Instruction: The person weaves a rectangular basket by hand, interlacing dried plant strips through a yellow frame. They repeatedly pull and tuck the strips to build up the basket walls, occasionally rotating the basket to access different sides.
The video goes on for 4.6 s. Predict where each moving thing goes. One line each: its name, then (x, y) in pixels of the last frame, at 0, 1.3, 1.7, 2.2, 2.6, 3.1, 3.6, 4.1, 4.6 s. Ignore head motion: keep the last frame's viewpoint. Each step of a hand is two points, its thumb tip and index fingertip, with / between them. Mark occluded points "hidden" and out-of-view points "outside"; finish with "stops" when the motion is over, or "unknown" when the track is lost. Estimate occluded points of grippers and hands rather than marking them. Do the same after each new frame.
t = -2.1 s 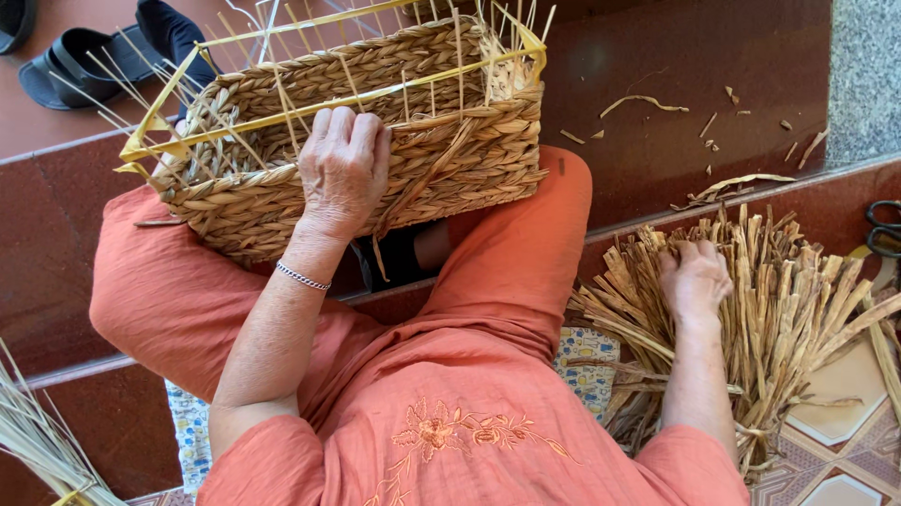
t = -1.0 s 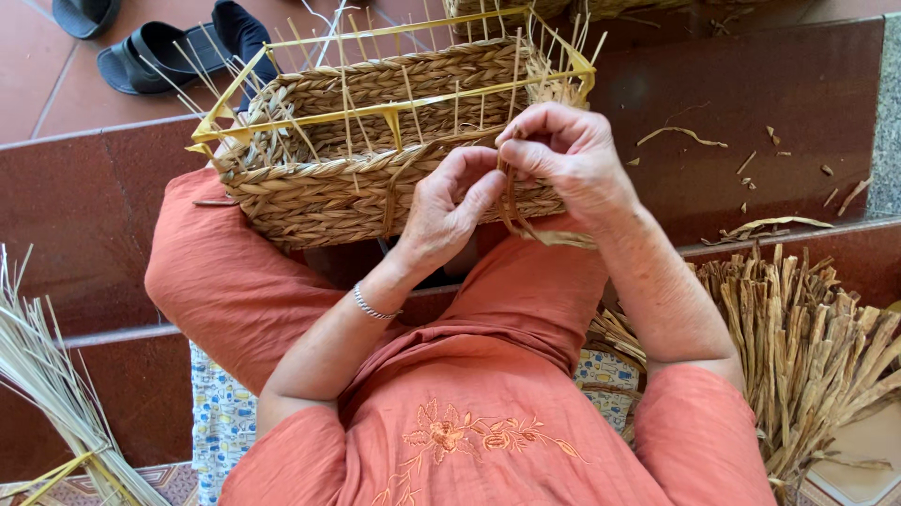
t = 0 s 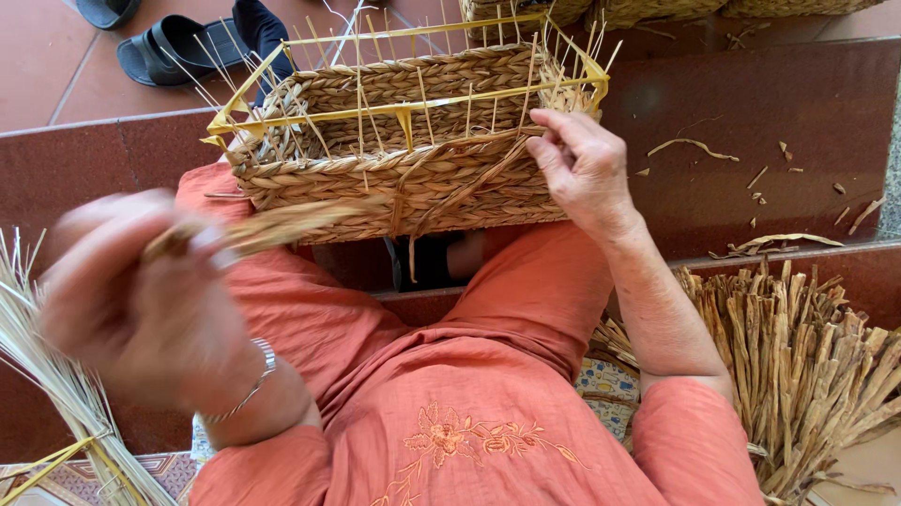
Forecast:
dried brown plant strip: (345, 208) (356, 171) (338, 176) (351, 177) hidden hidden hidden hidden hidden
left hand: (216, 254)/(201, 226) (461, 197)/(457, 184) (429, 135)/(439, 121) (488, 218)/(496, 207) (491, 122)/(483, 126) (482, 162)/(487, 142) (422, 177)/(421, 167) (451, 194)/(450, 181) (409, 135)/(402, 124)
right hand: (533, 144)/(534, 119) (512, 111)/(502, 105) (502, 136)/(499, 124) (506, 128)/(500, 120) (514, 130)/(513, 120) (499, 129)/(496, 122) (484, 127)/(497, 128) (478, 130)/(471, 121) (481, 146)/(475, 130)

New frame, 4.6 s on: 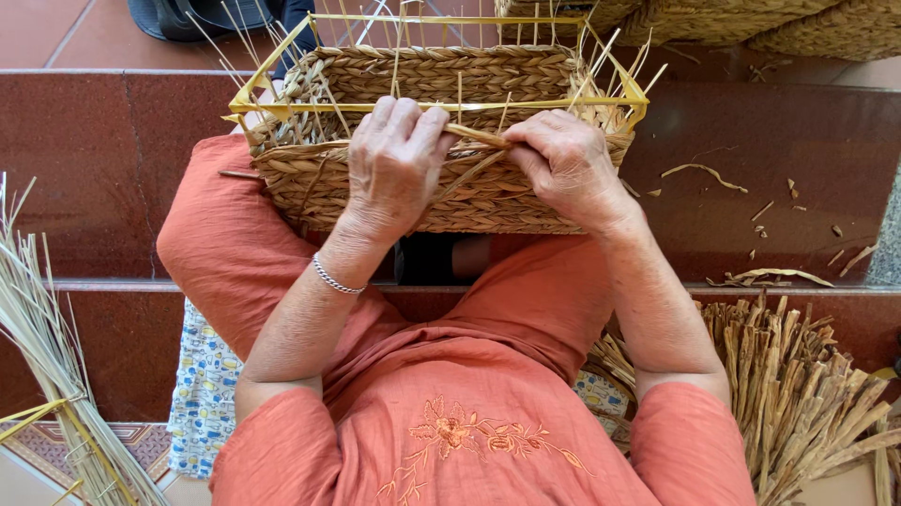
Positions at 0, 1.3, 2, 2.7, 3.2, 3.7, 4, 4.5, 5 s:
left hand: (446, 130)/(442, 117) (457, 131)/(465, 113) (340, 177)/(352, 151) (423, 144)/(418, 129) (471, 113)/(472, 91) (440, 164)/(445, 127) (421, 164)/(421, 147) (427, 208)/(411, 183) (373, 157)/(369, 145)
right hand: (514, 150)/(510, 133) (492, 149)/(495, 142) (484, 114)/(506, 107) (475, 140)/(476, 131) (493, 138)/(486, 125) (471, 144)/(462, 131) (467, 128)/(468, 127) (458, 120)/(456, 122) (447, 140)/(442, 126)

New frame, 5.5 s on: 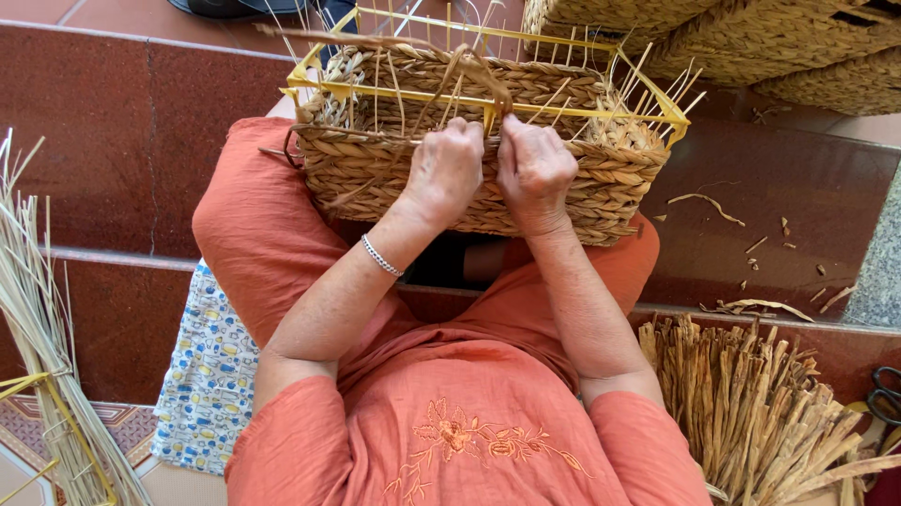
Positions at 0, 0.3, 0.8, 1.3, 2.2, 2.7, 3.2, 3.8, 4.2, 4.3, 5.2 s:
rectangular woven basket with yellow frame: (479, 138) (481, 138) (479, 138) (478, 140) (482, 141) (522, 154) (533, 147) stops
left hand: (474, 138)/(476, 131) (484, 119)/(491, 108) (471, 125)/(475, 106) (470, 128)/(468, 127) (426, 121)/(424, 111) (394, 114)/(416, 130) (321, 144)/(338, 140) (313, 193)/(274, 182) (444, 181)/(443, 160) (441, 183)/(442, 163) (504, 130)/(498, 127)
right hand: (500, 111)/(503, 103) (478, 151)/(491, 123) (485, 149)/(495, 124) (489, 140)/(502, 111) (670, 122)/(696, 91) (723, 89)/(705, 89) (534, 144)/(533, 136) (530, 141)/(529, 136) (528, 152)/(505, 133) (525, 157)/(506, 139) (518, 154)/(515, 142)

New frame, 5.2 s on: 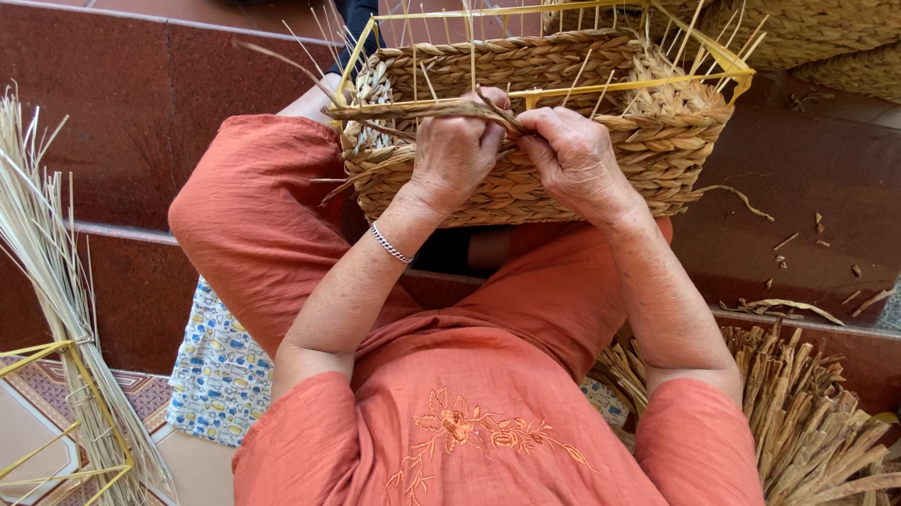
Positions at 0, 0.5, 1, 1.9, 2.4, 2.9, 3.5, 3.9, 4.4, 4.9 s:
dried brown plant strip: hidden hidden hidden hidden hidden hidden (640, 319) (509, 263) (398, 161) (395, 159)
left hand: (508, 111)/(503, 108) (478, 173)/(485, 135) (473, 158)/(473, 140) (408, 168)/(399, 167) (402, 161)/(387, 163) (403, 168)/(389, 167) (480, 214)/(480, 188) (425, 173)/(446, 170) (440, 154)/(432, 149) (504, 143)/(498, 136)
right hand: (521, 136)/(518, 122) (508, 137)/(499, 130) (496, 123)/(507, 130) (497, 121)/(502, 118) (692, 321)/(718, 311) (703, 324)/(707, 334) (608, 208)/(626, 221) (555, 124)/(550, 113) (508, 147)/(514, 140) (516, 147)/(524, 146)

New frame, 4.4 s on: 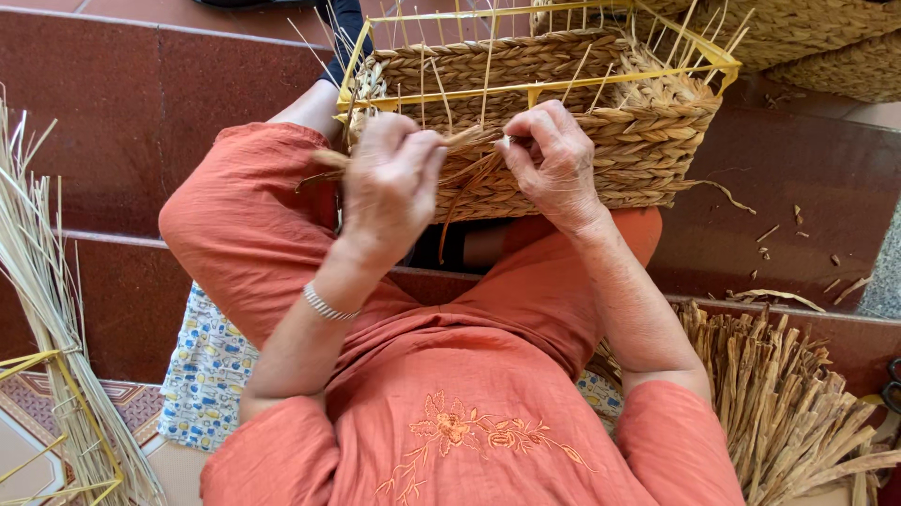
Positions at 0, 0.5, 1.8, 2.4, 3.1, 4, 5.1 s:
dried brown plant strip: (401, 150) (396, 152) (422, 128) hidden hidden hidden hidden
left hand: (443, 143)/(434, 138) (501, 135)/(496, 128) (464, 142)/(471, 87) (462, 96)/(460, 94) (498, 213)/(498, 203) (435, 149)/(429, 127) (418, 174)/(418, 164)
right hand: (506, 138)/(512, 131) (514, 138)/(522, 136) (500, 130)/(499, 114) (499, 119)/(499, 111) (492, 105)/(498, 105) (475, 132)/(478, 127) (470, 116)/(461, 103)

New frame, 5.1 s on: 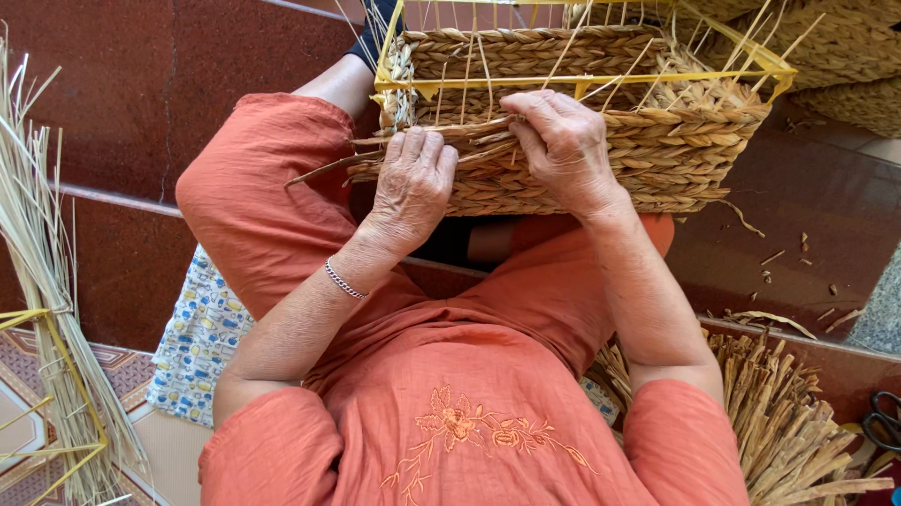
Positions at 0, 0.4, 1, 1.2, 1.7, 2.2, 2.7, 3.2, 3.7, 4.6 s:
left hand: (446, 168)/(447, 157) (427, 140)/(414, 129) (493, 109)/(488, 105) (485, 102)/(486, 92) (465, 156)/(457, 117) (426, 146)/(417, 134) (406, 172)/(397, 140) (410, 116)/(401, 107) (484, 85)/(474, 84) (424, 142)/(414, 131)
right hand: (510, 115)/(503, 100) (507, 128)/(494, 112) (510, 121)/(513, 109) (513, 120)/(514, 108) (493, 130)/(489, 122) (501, 96)/(500, 107) (488, 82)/(483, 78) (479, 113)/(479, 104) (493, 110)/(491, 98) (460, 99)/(469, 102)

